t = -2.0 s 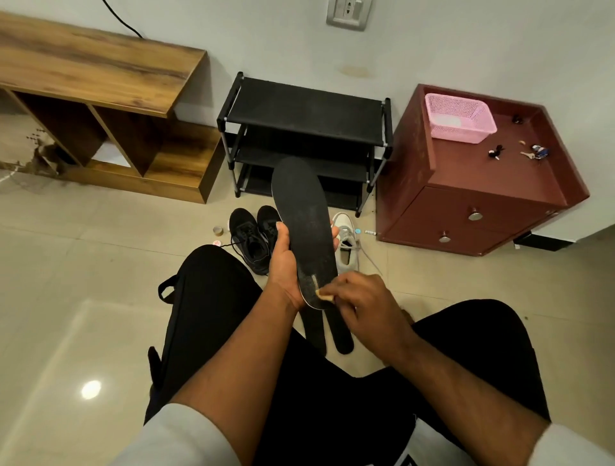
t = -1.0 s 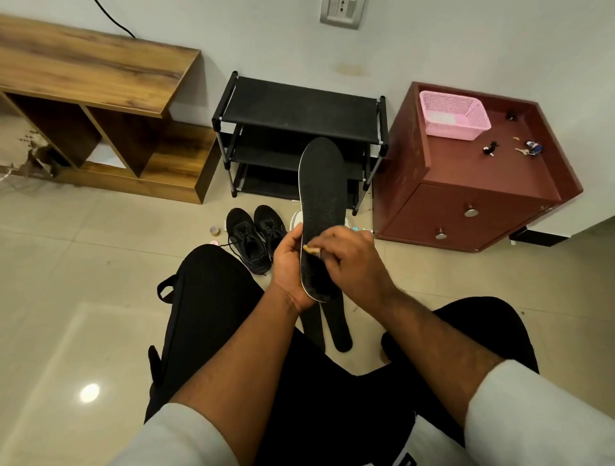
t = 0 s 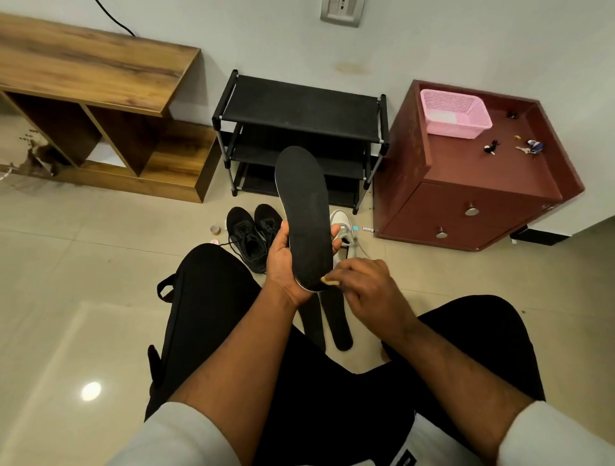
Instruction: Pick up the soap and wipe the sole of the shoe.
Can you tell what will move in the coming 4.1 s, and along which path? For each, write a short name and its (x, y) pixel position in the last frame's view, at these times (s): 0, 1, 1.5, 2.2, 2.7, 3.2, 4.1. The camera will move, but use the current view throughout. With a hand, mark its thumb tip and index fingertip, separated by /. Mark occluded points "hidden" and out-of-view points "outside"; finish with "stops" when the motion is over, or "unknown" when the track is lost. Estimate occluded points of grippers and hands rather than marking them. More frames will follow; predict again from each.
small yellowish soap piece: (329, 281) (305, 289) (303, 272) (325, 224) (327, 209) (342, 232) (320, 250)
black insole: (307, 218) (309, 219) (314, 218) (334, 237) (338, 239) (331, 229) (340, 227)
left hand: (293, 217)/(330, 220) (296, 218)/(333, 224) (302, 219)/(342, 227) (321, 228)/(350, 234) (321, 229)/(356, 233) (316, 224)/(351, 230) (319, 229)/(353, 241)
right hand: (338, 283)/(324, 276) (316, 285)/(301, 283) (316, 272)/(300, 270) (333, 225)/(321, 220) (336, 205)/(326, 205) (332, 244)/(341, 236) (325, 253)/(321, 250)

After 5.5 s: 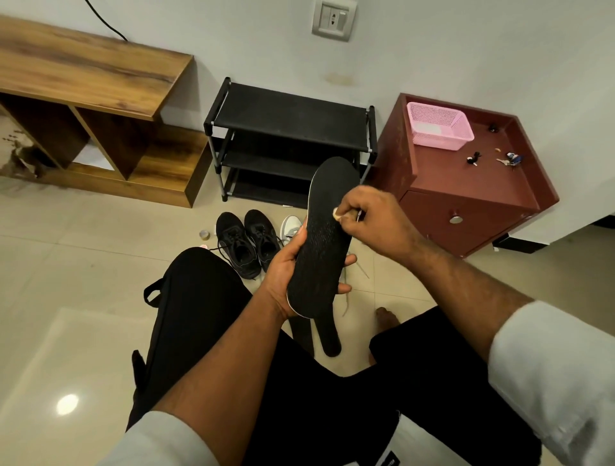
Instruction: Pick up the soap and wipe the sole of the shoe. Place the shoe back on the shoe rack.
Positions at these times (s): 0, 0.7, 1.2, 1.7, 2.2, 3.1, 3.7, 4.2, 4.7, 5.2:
small yellowish soap piece: (337, 214) (341, 193) (315, 294) (310, 265) (306, 239) (372, 275) (366, 269) (416, 146) (431, 127) (434, 123)
black insole: (323, 237) (324, 230) (313, 225) (319, 226) (327, 206) (355, 303) stops
left hand: (306, 229)/(342, 233) (308, 228)/(323, 224) (299, 219)/(311, 220) (303, 226)/(311, 209) (308, 224)/(339, 229) (353, 309)/(348, 306) (347, 292)/(341, 292) (388, 174)/(388, 162) (401, 150)/(406, 139) (389, 181)/(391, 181)
right hand: (344, 217)/(339, 215) (346, 195)/(333, 186) (322, 301)/(309, 298) (315, 293)/(303, 294) (312, 237)/(301, 236) (371, 283)/(370, 275) (364, 275)/(365, 273) (415, 153)/(416, 153) (436, 125)/(433, 124) (419, 161)/(418, 159)

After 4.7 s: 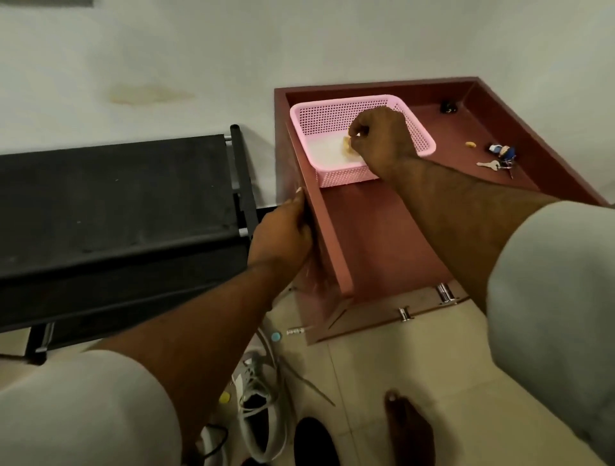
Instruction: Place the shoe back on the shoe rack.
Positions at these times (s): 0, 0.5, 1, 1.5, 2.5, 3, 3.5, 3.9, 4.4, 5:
small yellowish soap piece: (349, 145) (351, 164) hidden hidden hidden hidden hidden hidden hidden hidden
black insole: (317, 448) (317, 448) (317, 448) outside outside (230, 287) (222, 287) (218, 268) (216, 251) (216, 268)
black insole: outside outside outside outside (157, 458) (180, 294) (178, 296) (179, 276) (178, 257) (182, 272)
left hand: (305, 214)/(307, 184) (297, 309)/(303, 296) outside outside outside/(134, 434) (172, 307)/(157, 285) (175, 355)/(184, 354) (182, 330)/(184, 327) (184, 302)/(186, 301) outside
right hand: (357, 137)/(351, 135) (347, 264)/(344, 259) outside outside outside (226, 299)/(228, 298) (215, 348)/(219, 338) (214, 323)/(215, 319) (212, 297)/(213, 294) outside

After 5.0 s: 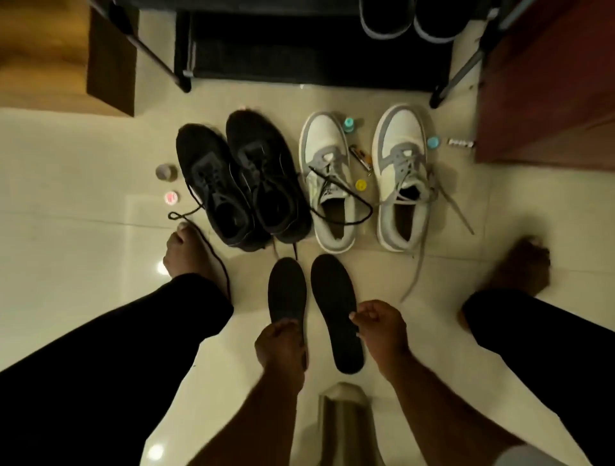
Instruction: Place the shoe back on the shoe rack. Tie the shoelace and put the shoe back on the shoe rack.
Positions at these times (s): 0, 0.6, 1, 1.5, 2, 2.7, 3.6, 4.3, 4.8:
black insole: (337, 312) (337, 308) (339, 326) (328, 90) (272, 17) outside outside stops
black insole: (287, 303) (296, 305) (284, 323) (227, 70) (210, 2) outside outside stops
white and grey sneaker: (402, 178) (402, 178) (402, 178) (402, 178) (402, 178) (402, 178) (402, 178) (404, 174) (408, 253)
left hand: (295, 327)/(295, 322) (308, 327)/(296, 331) (304, 344)/(273, 323) (244, 135)/(212, 94) (214, 34)/(199, 33) (211, 28)/(205, 36) (217, 72)/(227, 92) (398, 202)/(399, 185) (355, 279)/(360, 283)
right hand: (350, 317)/(354, 312) (337, 329)/(352, 318) (343, 322)/(350, 322) (313, 147)/(329, 105) (268, 35)/(270, 40) (259, 24)/(266, 23) (307, 46)/(305, 88) (414, 205)/(426, 185) (433, 293)/(443, 302)

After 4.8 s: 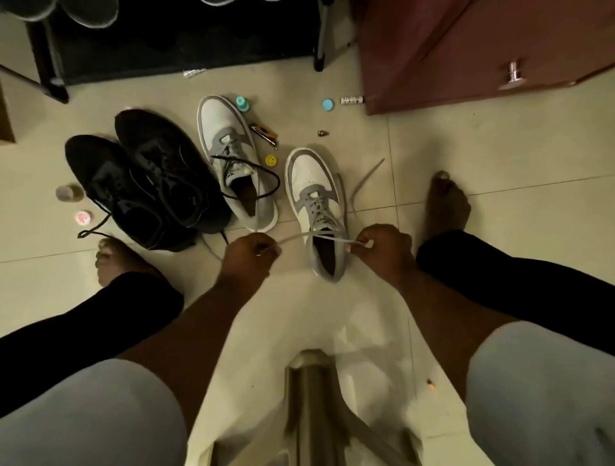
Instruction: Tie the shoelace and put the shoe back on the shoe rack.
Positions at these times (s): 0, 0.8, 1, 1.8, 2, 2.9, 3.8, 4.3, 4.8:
white and grey sneaker: (318, 213) (317, 210) (314, 213) (313, 209) (313, 209) (312, 211) outside outside (305, 250)
left hand: (273, 249)/(277, 251) (313, 226)/(308, 233) (300, 232)/(293, 236) (325, 235)/(321, 213) (316, 226)/(311, 226) (302, 217)/(297, 224) (338, 252)/(344, 251) (335, 170)/(340, 165) (301, 258)/(299, 269)
right hand: (347, 244)/(358, 249) (347, 225)/(339, 222) (373, 223)/(364, 223) (337, 236)/(333, 221) (338, 233)/(337, 228) (334, 232)/(338, 223) (340, 249)/(357, 263) (358, 168)/(333, 178) (349, 256)/(337, 254)

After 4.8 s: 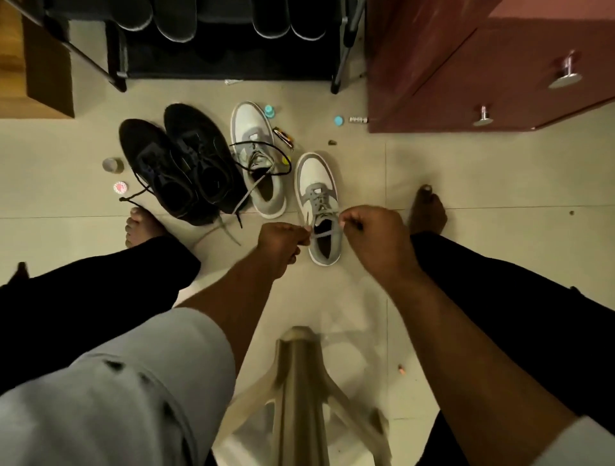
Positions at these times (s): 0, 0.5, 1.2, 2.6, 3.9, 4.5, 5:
white and grey sneaker: (319, 208) (319, 198) (320, 203) (319, 203) (320, 205) (366, 188) (367, 182)
left hand: (309, 230)/(307, 237) (324, 203)/(332, 208) (321, 231)/(324, 227) (319, 252)/(330, 233) (318, 228)/(305, 217) (367, 224)/(360, 202) (273, 197)/(256, 187)
right hand: (347, 222)/(338, 221) (322, 257)/(321, 247) (356, 207)/(361, 199) (336, 240)/(336, 235) (327, 230)/(340, 216) (384, 209)/(386, 204) (328, 196)/(324, 196)

